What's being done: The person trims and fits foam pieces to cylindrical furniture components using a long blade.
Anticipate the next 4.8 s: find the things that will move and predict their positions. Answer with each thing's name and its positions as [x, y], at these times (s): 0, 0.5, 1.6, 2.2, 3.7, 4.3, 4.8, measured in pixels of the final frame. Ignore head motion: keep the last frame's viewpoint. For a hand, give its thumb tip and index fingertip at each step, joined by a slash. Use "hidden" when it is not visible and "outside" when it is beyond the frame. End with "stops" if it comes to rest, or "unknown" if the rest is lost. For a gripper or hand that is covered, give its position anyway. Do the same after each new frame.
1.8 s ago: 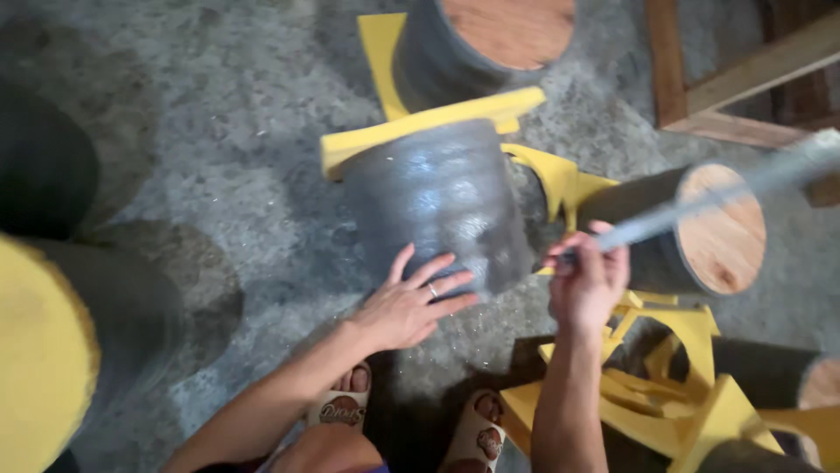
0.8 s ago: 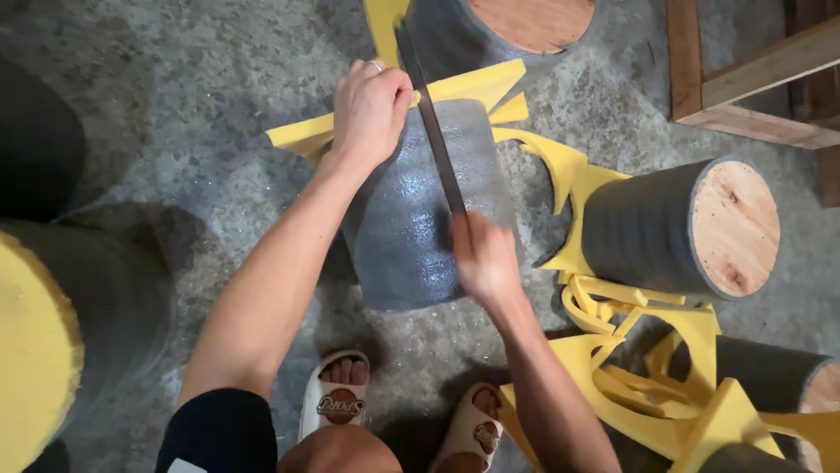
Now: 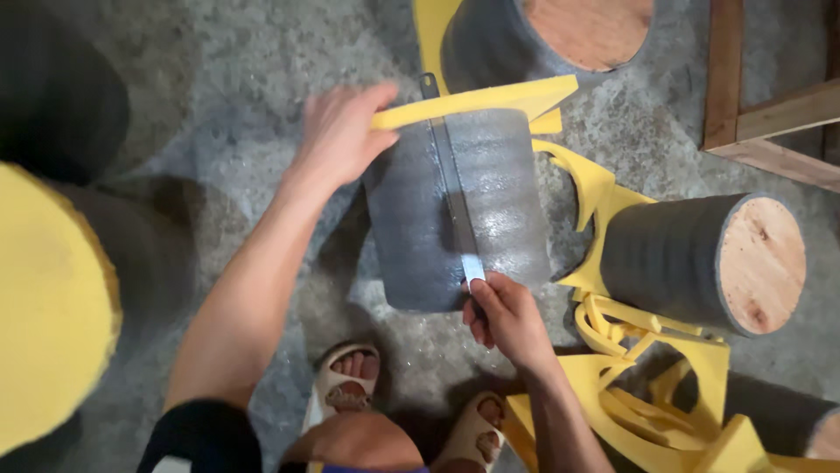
long metal blade: [451, 184] [427, 193] [383, 223] [363, 222] [537, 123] [480, 169] [475, 104]
gray cylinder with yellow foam top: [457, 204] [454, 201] [451, 211] [442, 213] [459, 184] [464, 188] [456, 185]
left hand: [400, 128]/[397, 89] [382, 119]/[380, 106] [356, 112]/[350, 98] [279, 97]/[276, 81] [534, 95]/[536, 81] [541, 83]/[537, 72] [453, 76]/[452, 60]
right hand: [474, 277]/[464, 293] [447, 286]/[450, 309] [402, 298]/[410, 308] [383, 288]/[392, 293] [527, 187]/[516, 196] [476, 221]/[465, 233] [462, 181]/[454, 198]

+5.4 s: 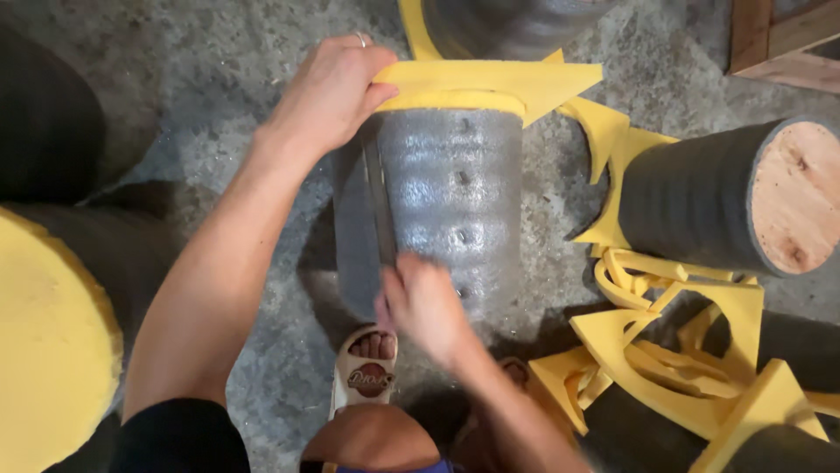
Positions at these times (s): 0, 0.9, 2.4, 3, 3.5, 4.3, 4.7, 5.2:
long metal blade: [379, 197] [435, 122] [462, 87] [442, 143] [431, 94] [396, 191] [441, 162] [495, 129]
gray cylinder with yellow foam top: [430, 208] [422, 215] [405, 187] [401, 191] [401, 187] [403, 197] [425, 205] [454, 202]
left hand: [395, 91]/[388, 72] [319, 222]/[342, 208] [434, 51]/[434, 52] [444, 44]/[439, 45] [383, 70]/[385, 38] [379, 75]/[374, 53] [458, 82]/[463, 59] [472, 85]/[469, 61]
right hand: [387, 261]/[392, 282] [508, 244]/[512, 248] [477, 169]/[473, 185] [451, 215]/[447, 238] [447, 156]/[444, 176] [414, 254]/[413, 270] [435, 199]/[436, 215] [511, 190]/[503, 207]

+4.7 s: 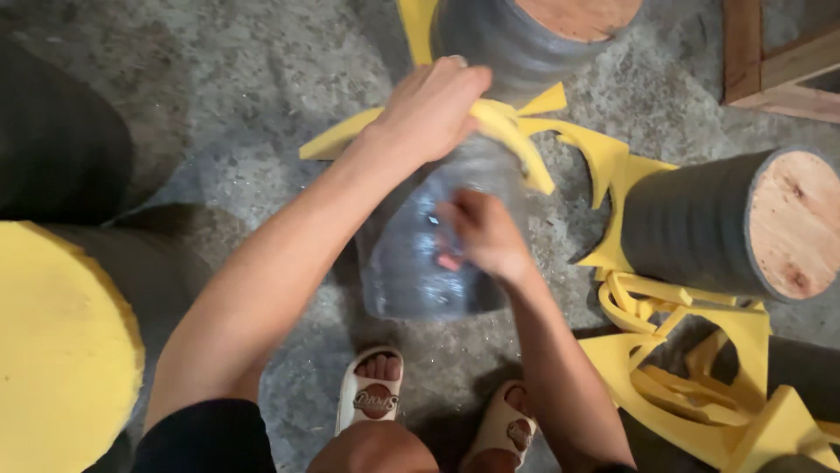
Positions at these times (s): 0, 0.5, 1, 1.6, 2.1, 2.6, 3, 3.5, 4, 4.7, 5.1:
long metal blade: [450, 178] [497, 150] [475, 160] [467, 171] [498, 174] [522, 171] [512, 159] [499, 166] [483, 142] [450, 141] [435, 180]
gray cylinder with yellow foam top: [433, 217] [458, 215] [468, 218] [456, 222] [441, 217] [454, 216] [455, 204] [452, 198] [453, 195] [451, 197] [449, 202]
curved yellow foam offcut: hidden hidden hidden hidden hidden [533, 139] [535, 138] [527, 120] [514, 96] [504, 91] [504, 98]
left hand: [467, 107]/[471, 88] [478, 111]/[475, 90] [495, 110]/[486, 96] [484, 129]/[477, 100] [354, 236]/[355, 219] [460, 140]/[462, 52] [487, 107]/[488, 85] [491, 98]/[492, 81] [480, 102]/[487, 54] [462, 94]/[453, 82] [464, 95]/[458, 85]
right hand: [444, 210]/[444, 225] [512, 205]/[504, 219] [480, 196]/[476, 215] [479, 196]/[473, 207] [506, 219]/[514, 219] [536, 211]/[529, 213] [514, 207]/[508, 223] [498, 223]/[493, 240] [481, 178]/[475, 197] [456, 211]/[453, 228] [446, 237]/[447, 254]

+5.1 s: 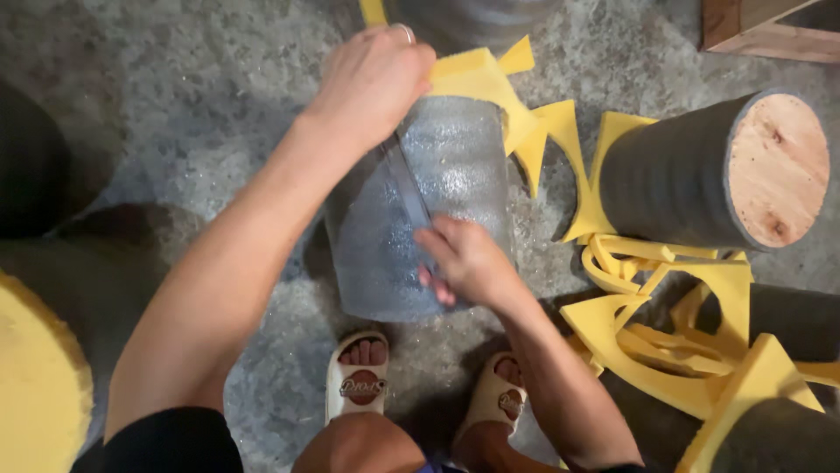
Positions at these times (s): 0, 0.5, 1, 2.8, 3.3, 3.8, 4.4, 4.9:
long metal blade: [404, 181] [360, 273] [581, 61] [580, 131] hidden hidden [760, 31] outside
gray cylinder with yellow foam top: [420, 208] [418, 202] [418, 189] outside outside outside stops
gray cylinder with wooden end and square foam sheet: [466, 20] [466, 20] [466, 20] [466, 20] [466, 20] [466, 20] outside [416, 15]
curved yellow foam offcut: [475, 76] [587, 98] hidden [472, 263] stops
left hand: [425, 82]/[417, 72] [540, 104]/[550, 67] [313, 197]/[293, 175] [386, 142]/[371, 89] unknown
right hand: [422, 243]/[427, 261] [436, 329]/[443, 348] [514, 157]/[508, 150] [636, 234]/[635, 227] unknown

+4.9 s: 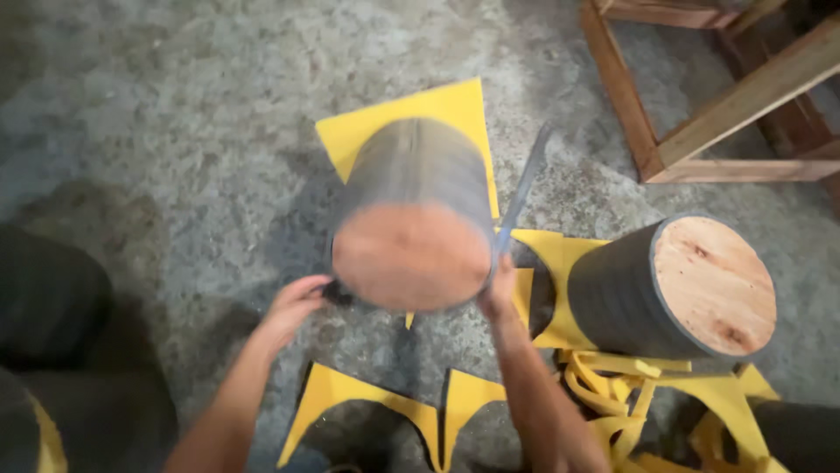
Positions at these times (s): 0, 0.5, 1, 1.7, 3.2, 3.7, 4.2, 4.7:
long metal blade: [524, 191] [508, 200] [364, 199] [322, 232] [292, 334] [310, 382] [270, 361] [318, 371]
gray cylinder with wooden end and square foam sheet: [413, 210] [395, 302] [322, 362] [333, 348] [319, 383] [319, 402] [335, 398] [353, 392]
left hand: [334, 290]/[328, 262] [329, 343]/[342, 337] [298, 278]/[284, 243] [314, 237]/[308, 239] [259, 303]/[246, 296] [244, 330]/[216, 295] [235, 336]/[228, 324] [306, 364]/[343, 348]
right hand: [502, 253]/[491, 250] [486, 282]/[476, 277] [408, 301]/[403, 299] [372, 315]/[379, 323] [344, 414]/[359, 434] [357, 460]/[368, 471] [319, 433]/[329, 450] [403, 418]/[412, 411]

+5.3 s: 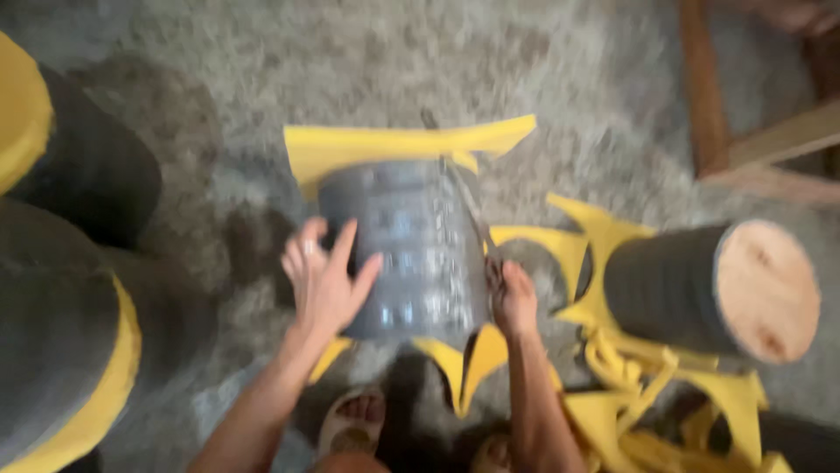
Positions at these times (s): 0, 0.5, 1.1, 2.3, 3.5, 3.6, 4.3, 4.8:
long metal blade: [462, 191] [444, 144] [419, 160] [366, 211] [477, 236] [478, 232] [483, 201] [487, 208]
gray cylinder with wooden end and square foam sheet: [400, 243] [405, 216] [403, 222] [406, 233] hidden hidden [410, 232] [432, 229]
left hand: [379, 257]/[353, 215] [406, 134]/[409, 113] [411, 123]/[406, 115] [344, 149]/[340, 136] unknown
right hand: [511, 266]/[498, 267] [463, 214]/[455, 222] [432, 233]/[428, 249] [381, 268]/[384, 288] [462, 304]/[457, 299] [452, 301]/[446, 295] [490, 244]/[483, 242] [494, 259]/[490, 272]

